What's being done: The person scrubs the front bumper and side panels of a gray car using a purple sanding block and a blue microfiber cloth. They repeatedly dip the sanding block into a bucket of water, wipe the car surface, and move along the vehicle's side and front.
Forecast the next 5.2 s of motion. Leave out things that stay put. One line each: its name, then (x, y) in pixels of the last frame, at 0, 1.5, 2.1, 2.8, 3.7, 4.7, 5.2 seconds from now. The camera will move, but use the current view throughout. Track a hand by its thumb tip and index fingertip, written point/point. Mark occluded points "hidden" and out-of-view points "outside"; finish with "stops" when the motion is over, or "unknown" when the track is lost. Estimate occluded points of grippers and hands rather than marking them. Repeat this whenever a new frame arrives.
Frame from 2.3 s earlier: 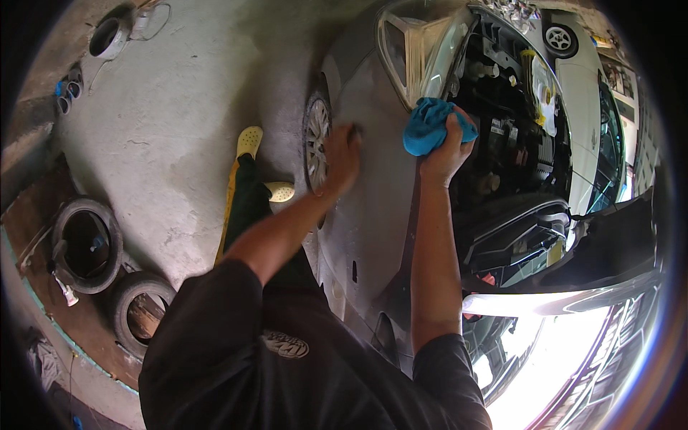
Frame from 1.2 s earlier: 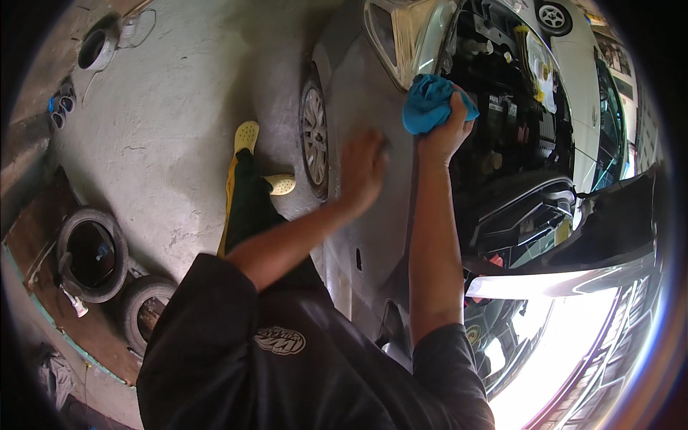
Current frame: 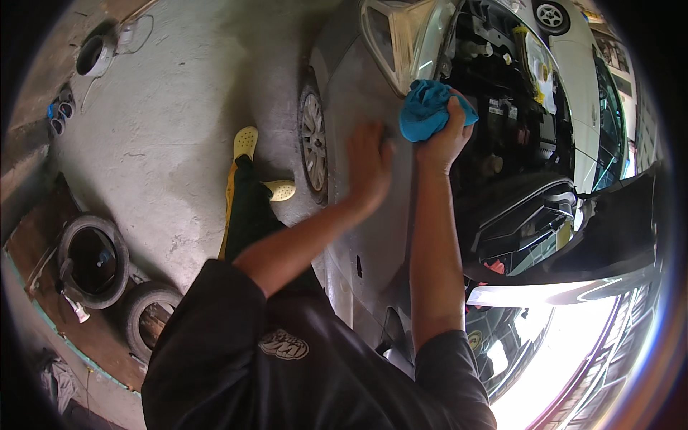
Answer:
blue microfiber cloth: (430, 110) (439, 117) (430, 110) (435, 105) (427, 105) (391, 99) (248, 177)
purple sanding block wrapped in sandpaper: (386, 135) (359, 112) (386, 153) (380, 103) (337, 101) (235, 219) (148, 200)
left hand: (384, 140)/(375, 120) (363, 123)/(355, 105) (389, 168)/(385, 148) (388, 128)/(380, 110) (344, 113)/(335, 100) (246, 217)/(249, 212) (162, 194)/(160, 205)
right hand: (452, 98)/(451, 89) (456, 105)/(455, 94) (451, 97)/(448, 88) (456, 97)/(454, 90) (450, 95)/(450, 88) (445, 93)/(449, 91) (278, 198)/(282, 199)

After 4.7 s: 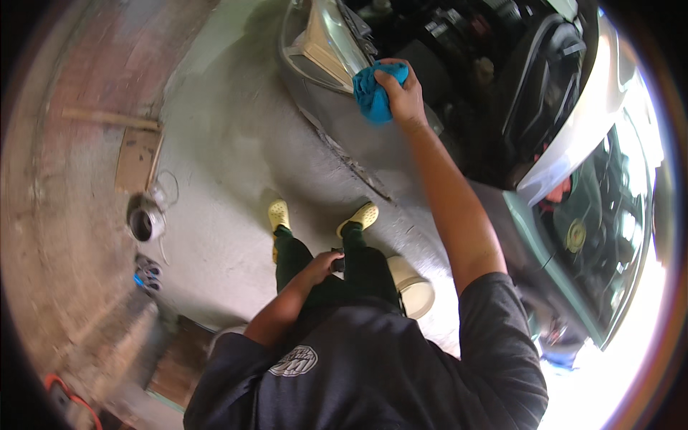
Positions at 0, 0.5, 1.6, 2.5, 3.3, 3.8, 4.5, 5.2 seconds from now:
blue microfiber cloth: (375, 91) (333, 228) hidden (336, 225) stops
purple sanding block wrapped in sandpaper: (337, 261) (262, 286) (344, 233) (341, 224) (336, 223) (338, 227) (342, 230) (328, 239)
white plastic bucket: (410, 288) (410, 288) (407, 292) (370, 257) (350, 248) stops
rolled black sandpaper: hidden hidden hidden hidden hidden (340, 239) (335, 237) (358, 227)
left hand: (343, 254)/(344, 250) (270, 277)/(274, 286) (348, 241)/(354, 229) (338, 231)/(351, 219) (336, 230)/(349, 220) (335, 233)/(349, 223) (341, 238)/(354, 228) (326, 246)/(337, 238)
right hand: (376, 71)/(383, 62) (353, 226)/(359, 224) (406, 281)/(402, 285) (331, 245)/(333, 249) (358, 229)/(361, 228) (341, 227)/(340, 231) (331, 231)/(337, 231) (363, 248)/(364, 245)

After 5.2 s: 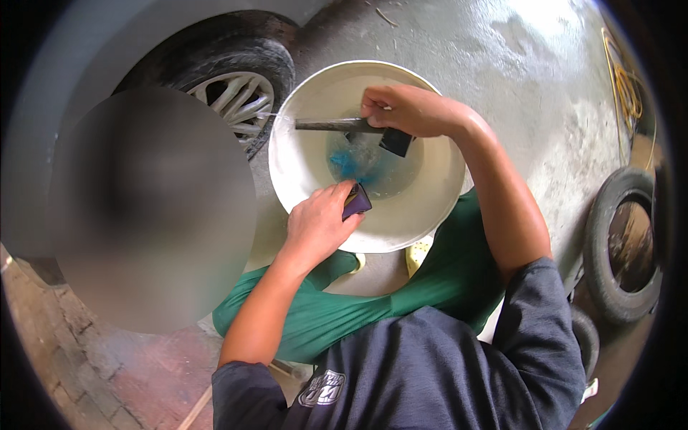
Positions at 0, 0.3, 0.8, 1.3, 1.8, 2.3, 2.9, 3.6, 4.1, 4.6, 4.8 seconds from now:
purple sanding block wrapped in sandpaper: (356, 201) (368, 191) (385, 177) stops
rolled black sandpaper: (342, 126) (312, 147) (351, 186) hidden hidden hidden hidden hidden hidden hidden hidden
yellow-backed black sandpaper sheet: hidden hidden hidden hidden hidden hidden (360, 153) (370, 142) (377, 133) (340, 135) (344, 138)
left hand: (360, 219)/(349, 184) (327, 148)/(322, 137) (366, 143)/(361, 123) (396, 145)/(393, 132) (396, 160)/(395, 147) (394, 170)/(394, 158) (368, 152)/(365, 137) (400, 121)/(395, 105) (385, 143)/(377, 130) (356, 145)/(347, 128) (351, 152)/(344, 134)
right hand: (373, 121)/(369, 116) (362, 142)/(354, 131) (374, 75)/(369, 61) (385, 83)/(379, 73) (386, 81)/(379, 70) (387, 81)/(378, 70) (384, 80)/(376, 68) (392, 76)/(383, 67) (384, 79)/(373, 69) (364, 127)/(346, 109) (355, 108)/(346, 95)

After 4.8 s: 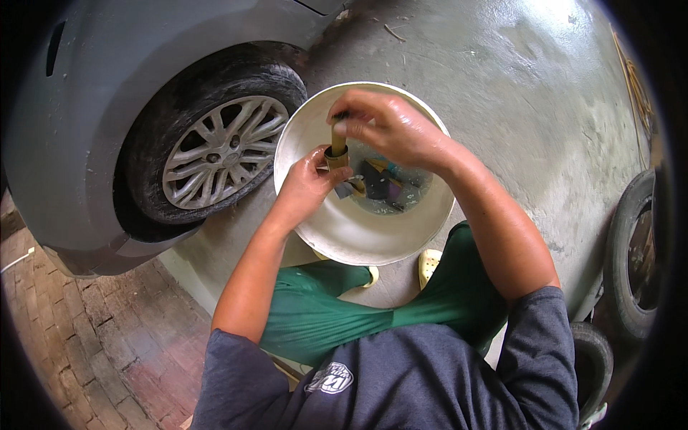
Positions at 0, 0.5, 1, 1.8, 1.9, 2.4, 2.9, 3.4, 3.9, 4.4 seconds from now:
yellow-backed black sandpaper sheet: (338, 157) (314, 146) (304, 151) (302, 136) (305, 140) (310, 139) (306, 145) (330, 176) (323, 156) (324, 159)
left hand: (348, 169)/(343, 152) (313, 150)/(306, 131) (293, 143)/(291, 128) (293, 153)/(284, 153) (297, 156)/(285, 152) (282, 153)/(281, 147) (267, 153)/(274, 140) (312, 177)/(299, 139) (295, 156)/(296, 145) (292, 153)/(297, 141)
right hand: (340, 130)/(333, 117) (343, 160)/(342, 139) (326, 166)/(324, 129) (329, 124)/(320, 142) (321, 129)/(313, 127) (325, 123)/(330, 113) (336, 111)/(326, 115) (315, 186)/(321, 175) (309, 160)/(308, 156) (313, 143)/(315, 145)

